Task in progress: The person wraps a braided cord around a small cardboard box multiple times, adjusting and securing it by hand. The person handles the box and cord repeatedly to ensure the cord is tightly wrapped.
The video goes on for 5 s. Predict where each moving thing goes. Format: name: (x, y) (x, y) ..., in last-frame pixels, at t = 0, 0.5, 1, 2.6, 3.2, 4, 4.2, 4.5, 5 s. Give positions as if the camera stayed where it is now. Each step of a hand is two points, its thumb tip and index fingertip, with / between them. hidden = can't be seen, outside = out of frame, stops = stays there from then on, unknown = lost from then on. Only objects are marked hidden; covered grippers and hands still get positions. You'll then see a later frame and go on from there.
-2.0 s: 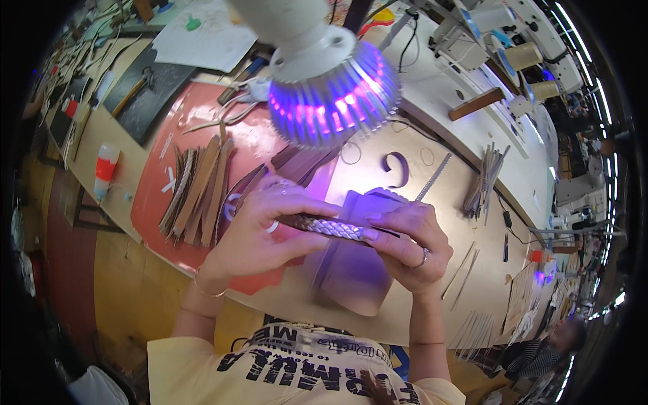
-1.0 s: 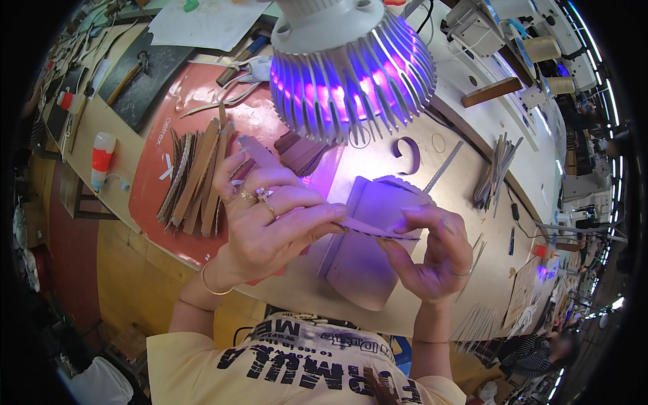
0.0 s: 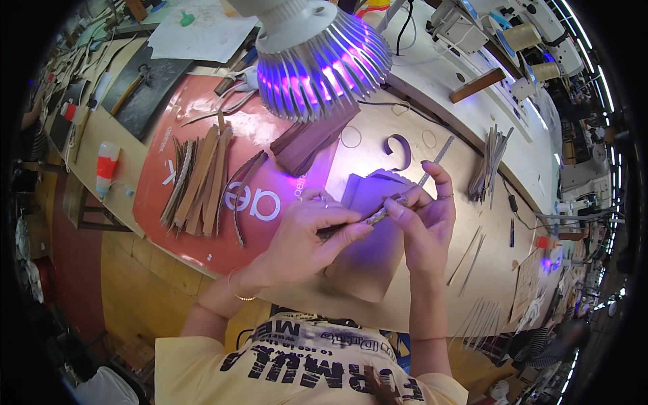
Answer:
brown leather strap with silver braid: (373, 217) (410, 231) (389, 213) (390, 236) (384, 234) (399, 222) (395, 211) (398, 207) (407, 207)
left hand: (362, 234)/(360, 223) (350, 232)/(359, 223) (373, 210)/(379, 202) (379, 269)/(377, 212) (378, 266)/(374, 206) (371, 244)/(370, 194) (369, 242)/(367, 200) (373, 243)/(375, 210) (389, 236)/(385, 205)
right hand: (390, 207)/(420, 163) (470, 215)/(480, 195) (401, 235)/(403, 215) (379, 278)/(405, 242) (373, 276)/(398, 248) (432, 251)/(432, 232) (401, 248)/(409, 229) (403, 247)/(412, 226) (399, 253)/(419, 222)

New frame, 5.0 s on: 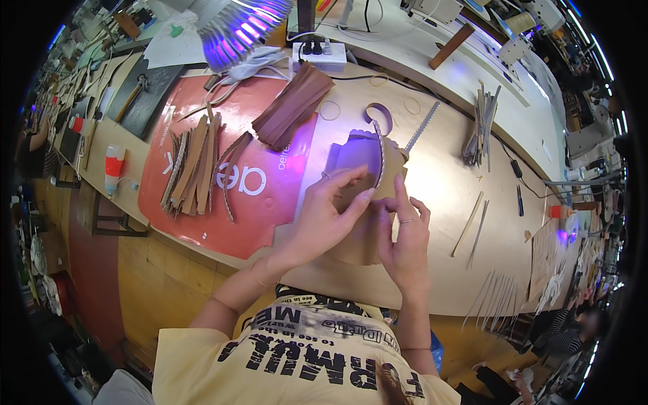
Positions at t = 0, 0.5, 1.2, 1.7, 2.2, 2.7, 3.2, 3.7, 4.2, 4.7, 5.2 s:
brown leather strap with silver braid: (382, 162) (357, 160) (234, 163) (238, 168) (239, 167) (219, 168) (209, 174) stops
left hand: (368, 195)/(362, 165) (355, 171)/(356, 155) (237, 175)/(233, 167) (245, 171)/(232, 163) (247, 172)/(235, 167) (230, 166)/(218, 162) (187, 173)/(179, 167) (194, 177)/(184, 164) (178, 172)/(168, 160) (287, 131)/(280, 105) (299, 129)/(294, 102)
right hand: (383, 214)/(396, 176) (383, 195)/(396, 161) (390, 193)/(390, 172) (387, 191)/(388, 170) (387, 191)/(387, 171) (385, 190)/(385, 170) (241, 167)/(227, 162) (233, 167)/(232, 166) (225, 160)/(217, 157) (336, 83)/(345, 73) (326, 90)/(336, 80)

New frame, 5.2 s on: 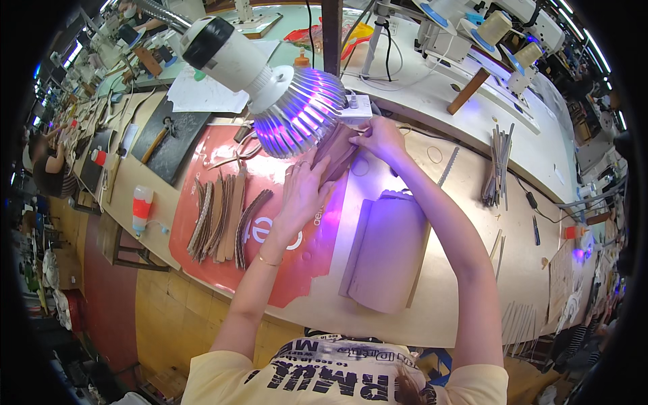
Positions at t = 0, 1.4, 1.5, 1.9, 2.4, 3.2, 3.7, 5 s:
silver braided strip: (447, 170) (447, 170) (447, 170) (447, 170) (447, 170) (447, 170) (447, 170) (402, 206)
plain brown leather strip: (342, 145) (388, 281) (390, 291) (392, 245) (394, 240) (396, 253) (408, 249) (390, 239)
left hand: (330, 184)/(325, 157) (330, 149)/(338, 125) (332, 148)/(336, 118) (412, 265)/(422, 214) (415, 246)/(401, 183) (389, 247)/(387, 230) (384, 237)/(373, 221) (358, 175)/(360, 162)
right hand: (353, 142)/(362, 131) (410, 279)/(407, 273) (423, 290)/(418, 284) (429, 246)/(423, 236) (415, 244)/(412, 227) (397, 241)/(392, 212) (439, 242)/(438, 226) (385, 196)/(375, 189)

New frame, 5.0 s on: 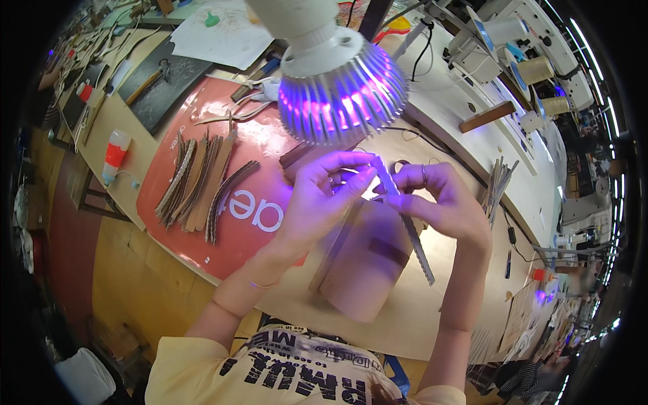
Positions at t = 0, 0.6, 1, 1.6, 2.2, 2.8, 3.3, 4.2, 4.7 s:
silver braided strip: (407, 220) (398, 209) (387, 178) (422, 233) (392, 248) (383, 244) (382, 242) stops
plain brown leather strip: (385, 250) (385, 250) (385, 250) (382, 247) (372, 241) stops
left hand: (369, 175)/(371, 159) (359, 172)/(369, 156) (352, 168)/(361, 150) (374, 251)/(366, 230) (374, 243)/(378, 224) (371, 246)/(373, 219) (371, 246)/(373, 220) (367, 243)/(368, 217) (370, 232)/(363, 218)
right hand: (391, 205)/(380, 193) (393, 180)/(369, 195) (374, 183)/(377, 178) (427, 240)/(422, 237) (397, 256)/(395, 254) (391, 251)/(392, 252) (390, 249)/(390, 250) stops

